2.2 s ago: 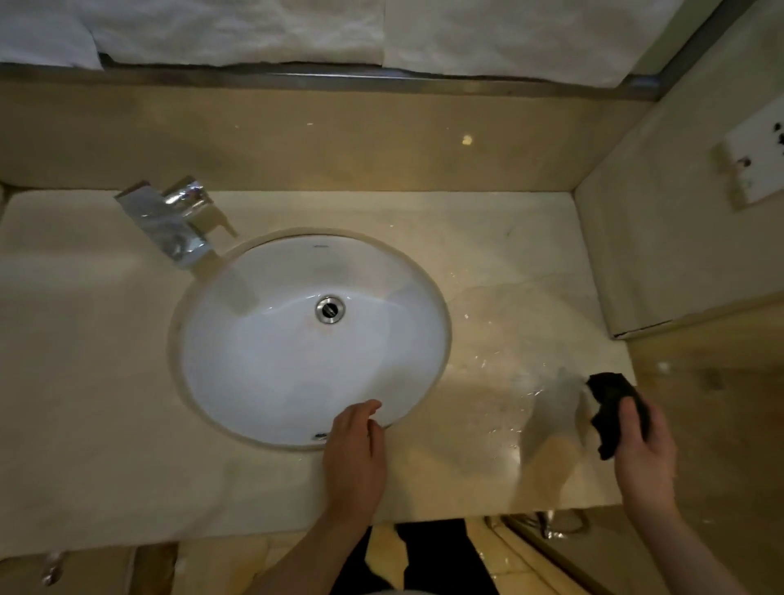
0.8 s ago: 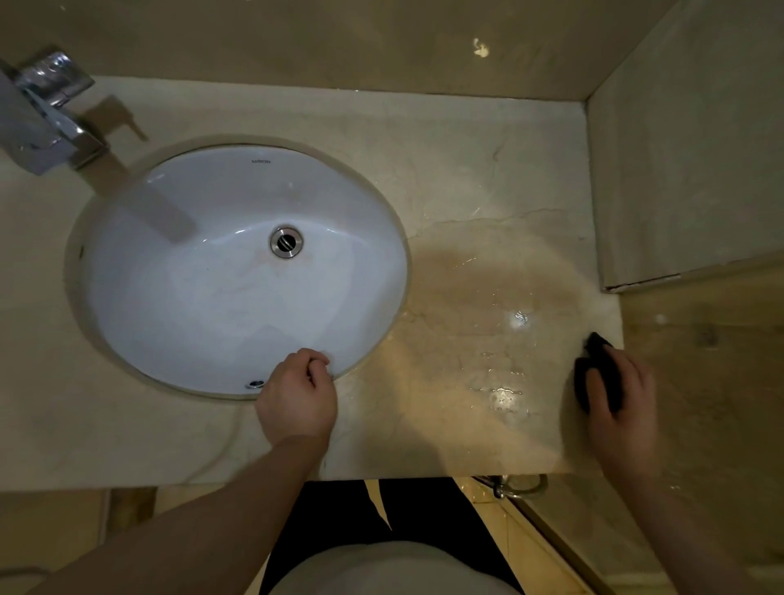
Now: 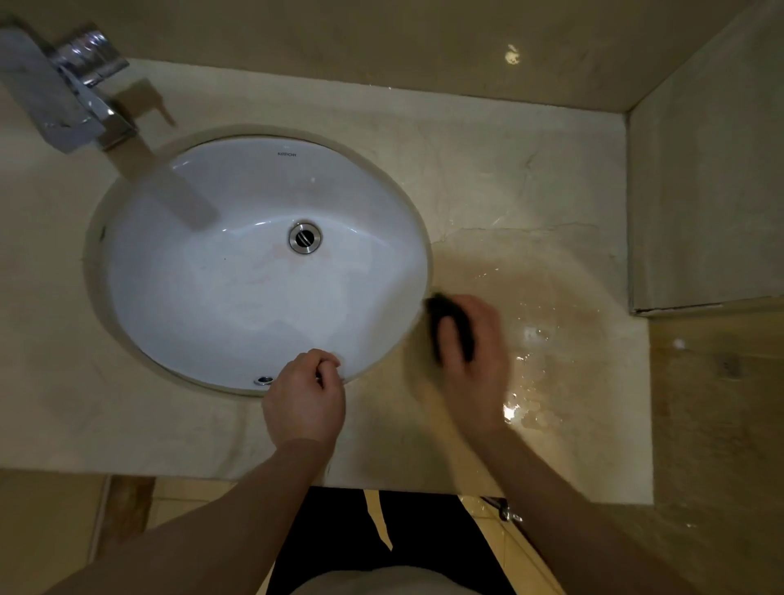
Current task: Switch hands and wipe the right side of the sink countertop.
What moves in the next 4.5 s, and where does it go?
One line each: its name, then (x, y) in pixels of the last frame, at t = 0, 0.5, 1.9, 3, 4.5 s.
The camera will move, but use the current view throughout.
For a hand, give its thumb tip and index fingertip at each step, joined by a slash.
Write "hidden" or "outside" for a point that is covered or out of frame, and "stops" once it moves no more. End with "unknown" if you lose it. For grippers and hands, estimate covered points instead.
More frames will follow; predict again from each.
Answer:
black cleaning cloth: (450, 324) (570, 227) (467, 173) (406, 122) (411, 146)
left hand: (317, 366)/(339, 366) (320, 365)/(339, 366) (323, 363)/(339, 368) (325, 364)/(342, 372) (149, 346)/(115, 306)
right hand: (448, 321)/(445, 299) (563, 230)/(571, 212) (461, 186)/(456, 166) (402, 120)/(406, 105) (403, 144)/(404, 123)

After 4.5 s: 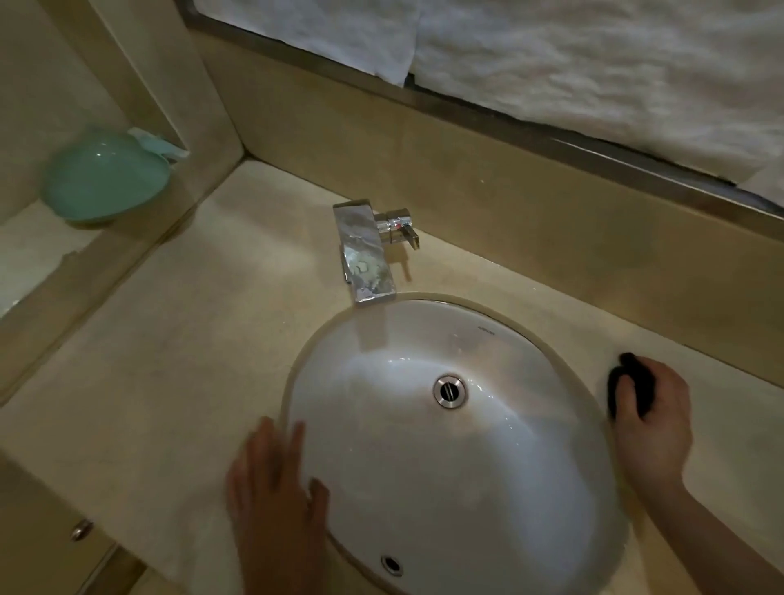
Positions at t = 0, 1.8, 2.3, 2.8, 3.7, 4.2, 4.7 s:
black cleaning cloth: (632, 383) (399, 266) (419, 255) (464, 272) (372, 318) (384, 388) (440, 266)
left hand: (314, 482)/(300, 423) (430, 481)/(404, 466) unknown
right hand: (626, 378)/(629, 357) (412, 278)/(390, 262) (408, 264)/(407, 235) (459, 289)/(471, 264) (368, 307)/(376, 283) (375, 394)/(370, 369) (448, 283)/(450, 259)

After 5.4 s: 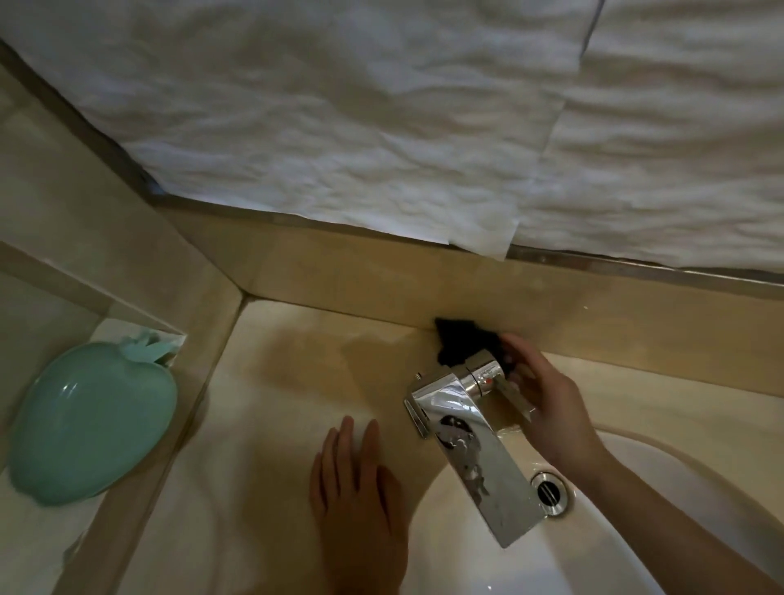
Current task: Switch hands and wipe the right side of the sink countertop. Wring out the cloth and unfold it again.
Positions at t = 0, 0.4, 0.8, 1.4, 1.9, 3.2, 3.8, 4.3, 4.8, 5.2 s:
black cleaning cloth: (470, 342) (459, 343) (474, 345) (400, 372) (392, 466) hidden hidden hidden hidden hidden
left hand: (379, 468)/(373, 426) (391, 418)/(397, 394) (430, 376)/(463, 346) (406, 387)/(427, 344) (433, 500)/(436, 456) outside unknown
right hand: (495, 389)/(497, 341) (570, 428)/(575, 378) (569, 430)/(578, 376) (564, 445)/(575, 375) (565, 488)/(577, 425) unknown

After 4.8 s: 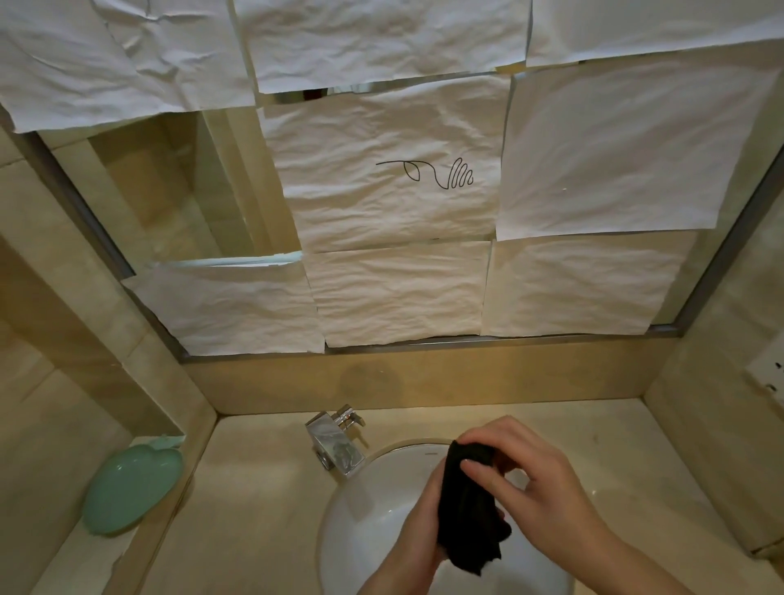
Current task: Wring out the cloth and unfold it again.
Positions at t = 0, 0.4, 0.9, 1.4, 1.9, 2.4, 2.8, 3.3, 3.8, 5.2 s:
black cleaning cloth: (470, 510) (460, 517) (458, 547) (425, 511) (427, 516) (426, 498) (408, 487) (416, 494) (414, 523) (424, 488)
left hand: (460, 446)/(496, 461) (462, 481)/(477, 492) (446, 475)/(429, 513) (420, 487)/(425, 501) (406, 481)/(417, 522) (415, 456)/(409, 477) (402, 467)/(418, 487) (400, 493)/(408, 509) (394, 476)/(394, 506) (398, 452)/(409, 474)
right hand: (464, 462)/(456, 442) (451, 493)/(443, 472) (446, 514)/(462, 557) (442, 562)/(431, 489) (438, 500)/(452, 513) (426, 465)/(427, 509) (401, 522)/(387, 475) (408, 489)/(436, 501) (403, 515)/(425, 558) (438, 475)/(434, 480)

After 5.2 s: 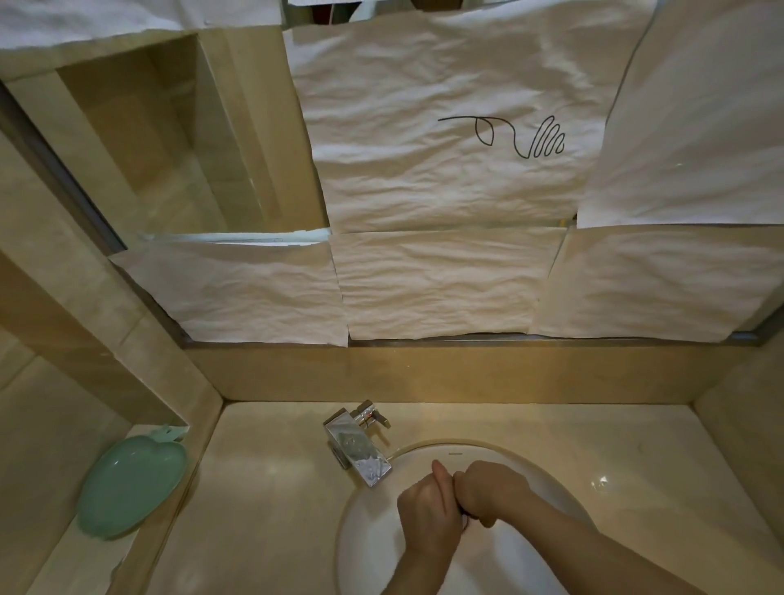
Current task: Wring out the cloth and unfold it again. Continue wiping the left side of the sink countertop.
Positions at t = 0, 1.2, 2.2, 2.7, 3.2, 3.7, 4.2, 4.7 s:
black cleaning cloth: (461, 508) outside outside outside outside outside (229, 545) (253, 449)
left hand: (431, 466)/(441, 487) outside outside outside outside outside/(258, 577) (253, 530)/(241, 502) (268, 438)/(253, 421)
right hand: (478, 495)/(471, 498) outside outside outside outside (315, 582)/(316, 551) (302, 535)/(329, 503) (307, 541)/(335, 508)

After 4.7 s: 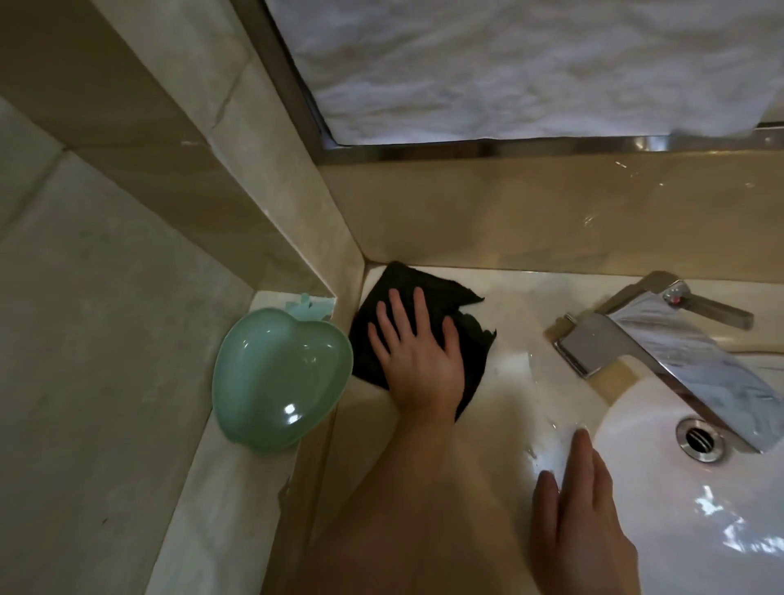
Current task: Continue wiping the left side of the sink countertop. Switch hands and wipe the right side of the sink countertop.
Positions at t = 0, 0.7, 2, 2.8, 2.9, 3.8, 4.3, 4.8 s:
black cleaning cloth: (420, 334) (462, 344) (537, 409) outside outside outside outside outside
left hand: (444, 321)/(414, 295) (510, 338)/(477, 287) (609, 408)/(527, 357) outside/(375, 555) outside/(339, 548) outside outside outside
right hand: (541, 480)/(570, 433) (537, 479)/(568, 432) outside/(600, 577) outside/(604, 580) outside/(605, 584) outside outside outside

